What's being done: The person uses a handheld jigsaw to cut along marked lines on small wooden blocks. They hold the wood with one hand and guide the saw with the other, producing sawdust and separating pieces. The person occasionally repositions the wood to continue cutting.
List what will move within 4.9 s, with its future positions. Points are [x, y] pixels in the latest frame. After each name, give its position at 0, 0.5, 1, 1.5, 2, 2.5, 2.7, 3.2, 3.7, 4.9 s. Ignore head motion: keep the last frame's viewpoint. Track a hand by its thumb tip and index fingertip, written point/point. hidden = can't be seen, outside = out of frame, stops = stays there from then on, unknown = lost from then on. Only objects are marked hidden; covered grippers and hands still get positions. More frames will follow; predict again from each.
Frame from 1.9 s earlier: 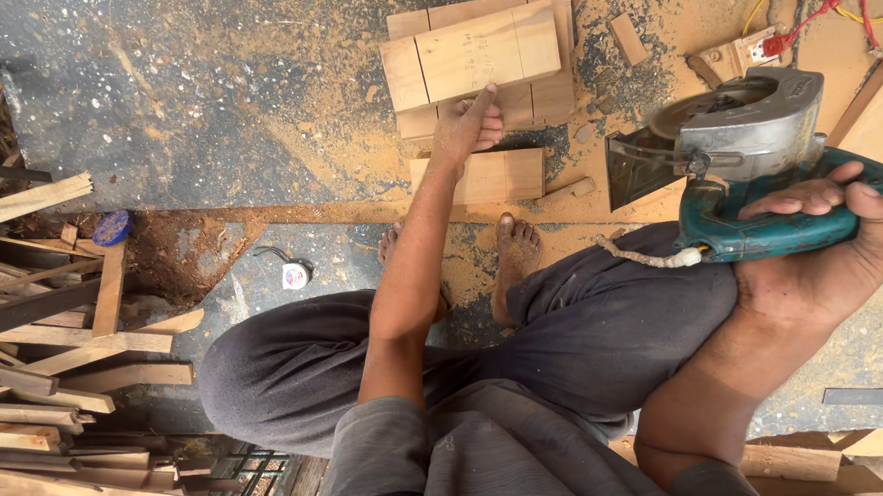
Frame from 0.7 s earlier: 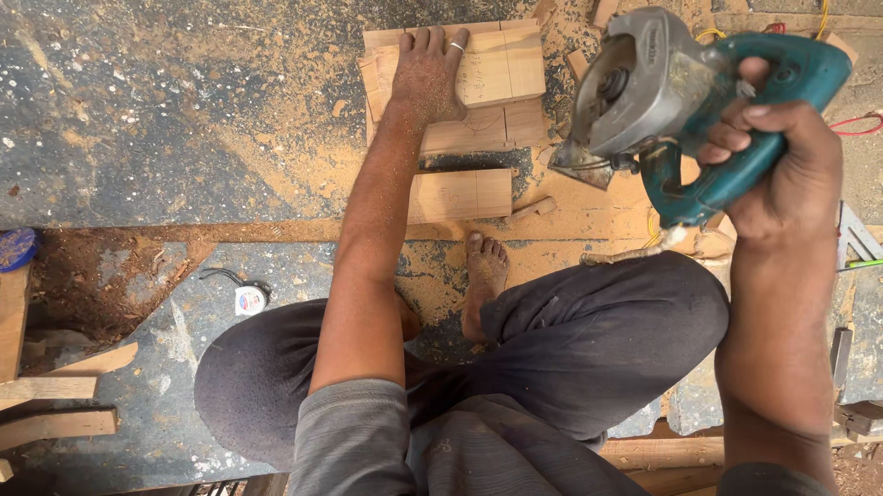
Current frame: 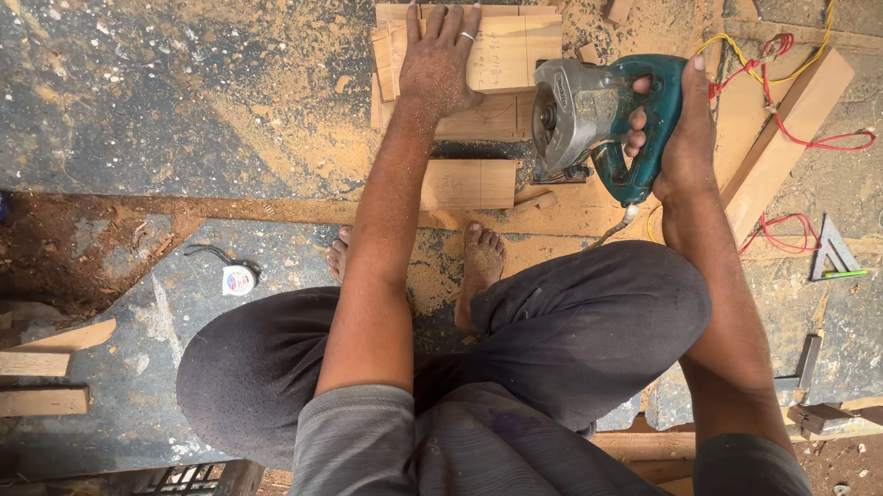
teal and silver handheld power saw: [610, 121] [603, 119] [604, 111] [602, 105] [600, 101] [600, 91] [600, 86] [599, 76] [598, 69] [605, 30]
left hand: [475, 99]/[473, 5] [476, 105]/[470, 15] [480, 98]/[472, 35] [478, 99]/[471, 45] [481, 103]/[471, 52] [485, 99]/[473, 58] [486, 101]/[473, 57] [483, 103]/[476, 50] [482, 103]/[478, 40] [480, 106]/[479, 16]
right hand: [704, 58]/[642, 89] [697, 53]/[641, 84] [698, 51]/[639, 75] [696, 46]/[637, 71] [691, 38]/[637, 65] [690, 31]/[642, 61] [692, 28]/[642, 57] [693, 10]/[648, 50] [691, 3]/[646, 32] outside

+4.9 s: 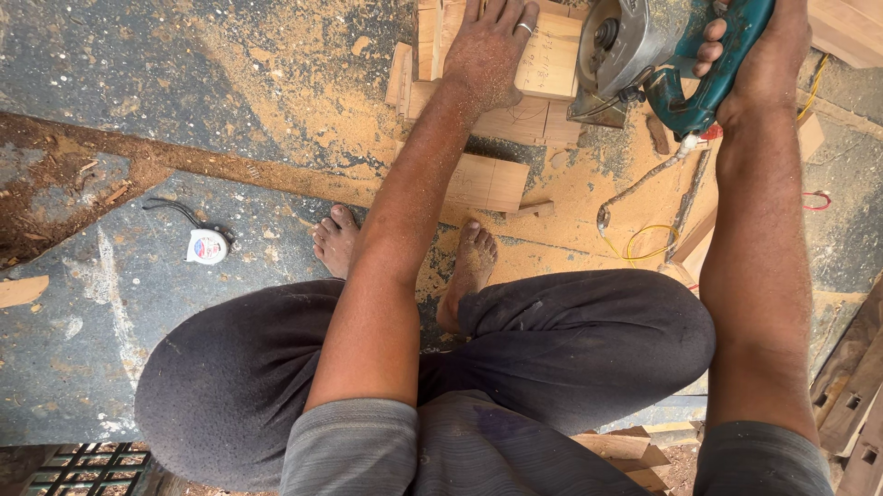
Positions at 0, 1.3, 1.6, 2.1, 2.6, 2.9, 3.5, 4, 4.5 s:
teal and silver handheld power saw: [665, 48] [736, 137] [691, 143] [670, 143] [666, 135] [666, 129] [665, 121] [664, 117] [665, 111]
pale wooden block with marked lines: [530, 52] [508, 32] [522, 46] [532, 45] [532, 51] [532, 54] stops
left hand: [505, 96]/outside [490, 86]/outside [508, 102]/outside [530, 93]/[525, 6] unknown
right hand: outside/[730, 11] outside/[796, 116] [843, 104]/[746, 111] [800, 102]/[713, 111] [793, 98]/[709, 105] [794, 95]/[708, 105] [797, 81]/[715, 100] [798, 74]/[716, 100] [798, 67]/[716, 91]

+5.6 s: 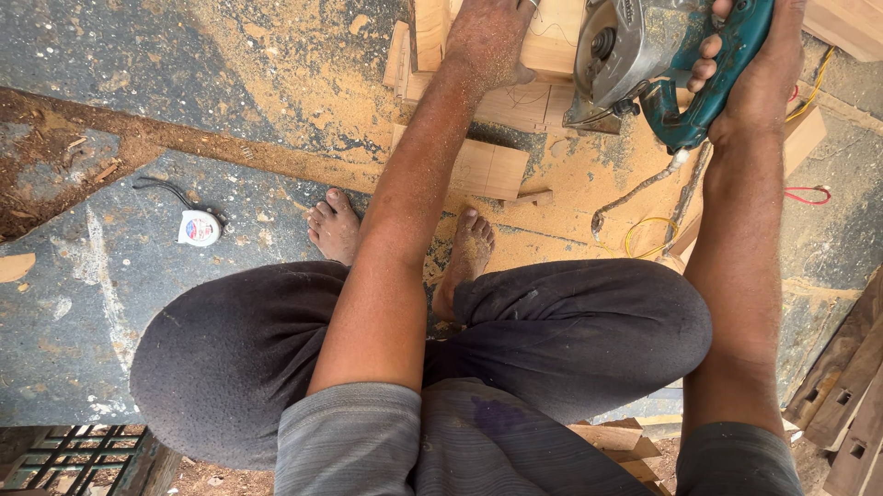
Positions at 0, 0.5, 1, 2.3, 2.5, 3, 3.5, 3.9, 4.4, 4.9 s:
teal and silver handheld power saw: [665, 55] [668, 36] [671, 14] [812, 177] [817, 186] [775, 177] [776, 208] [833, 224] [741, 163] [717, 158]
pale wooden block with marked lines: [535, 33] [532, 28] [529, 26] [613, 173] [613, 161] [617, 140] [624, 154] stops
wooden block with a dark knot: [429, 34] [429, 34] [429, 34] [565, 76] [577, 60] [565, 47] stops
tan wooden block with pencil lines: [477, 167] [477, 167] [477, 167] [477, 167] [477, 167] [477, 167] [471, 173] [474, 180] [462, 177] [489, 194]
left hand: [527, 79]/[524, 1] [524, 80]/outside [521, 83]/outside [519, 169]/[527, 94] [508, 155]/[529, 88] [544, 157]/[555, 109] [449, 192]/[491, 141] [451, 209]/[490, 154] [444, 210]/[474, 147] [466, 238]/[490, 158]
right hand: outside/[726, 23] outside/[735, 10] outside outside outside outside/[860, 188] [881, 219]/[868, 222] outside [823, 173]/[814, 178] [787, 172]/[781, 170]

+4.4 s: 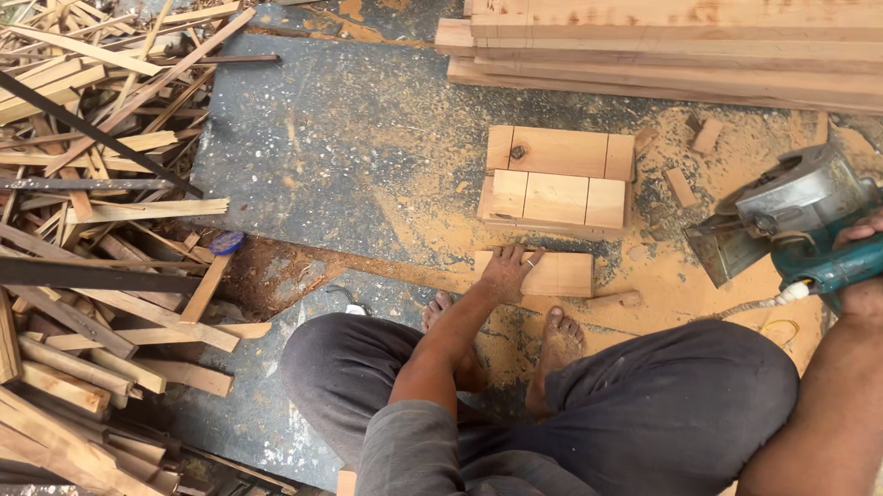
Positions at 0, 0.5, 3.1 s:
teal and silver handheld power saw: [793, 220] [790, 227] [699, 216]
tan wooden block with pencil lines: [534, 273] [544, 277] [607, 180]
left hand: [517, 299]/[538, 247] [519, 310]/[540, 248] [600, 207]/[590, 159]
right hand: outside outside [788, 172]/[742, 207]

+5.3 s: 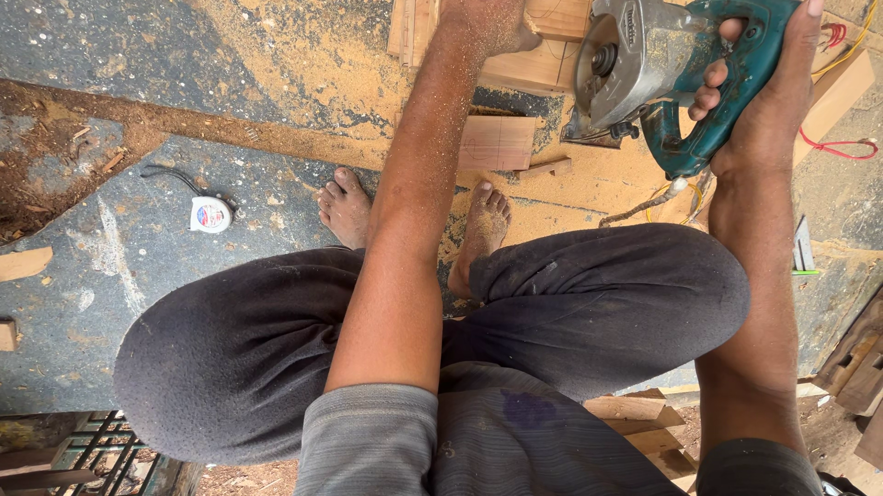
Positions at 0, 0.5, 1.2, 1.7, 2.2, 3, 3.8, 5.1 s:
teal and silver handheld power saw: [672, 72] [672, 64] [679, 55] [683, 41] [685, 22] outside outside [779, 98]
tan wooden block with pencil lines: hidden [539, 14] [542, 13] [544, 8] [543, 2] outside outside outside
right hand: [813, 38]/[727, 54] [816, 33]/[732, 47] [829, 10]/[741, 38] outside/[752, 24] outside outside outside outside/[865, 59]

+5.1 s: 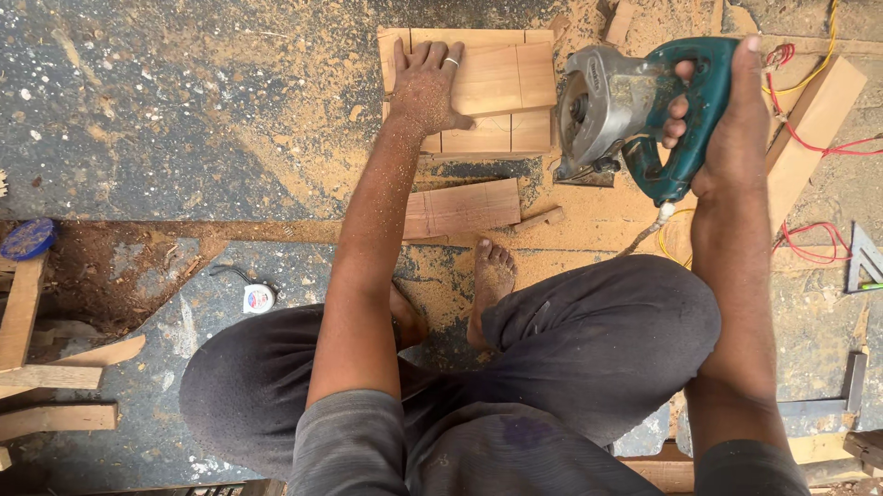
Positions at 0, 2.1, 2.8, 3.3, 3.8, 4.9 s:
teal and silver handheld power saw: [642, 110] [576, 116] [574, 108] [575, 97] [574, 87] [577, 54]
left hand: [469, 136]/[453, 44] [489, 121]/[464, 69] [489, 120]/[466, 72] [490, 122]/[464, 69] [488, 124]/[463, 62] [491, 128]/[464, 52]
right hand: [763, 47]/[696, 70] [647, 54]/[610, 80] [645, 47]/[609, 75] [653, 29]/[617, 68] [651, 19]/[613, 55] outside/[622, 16]

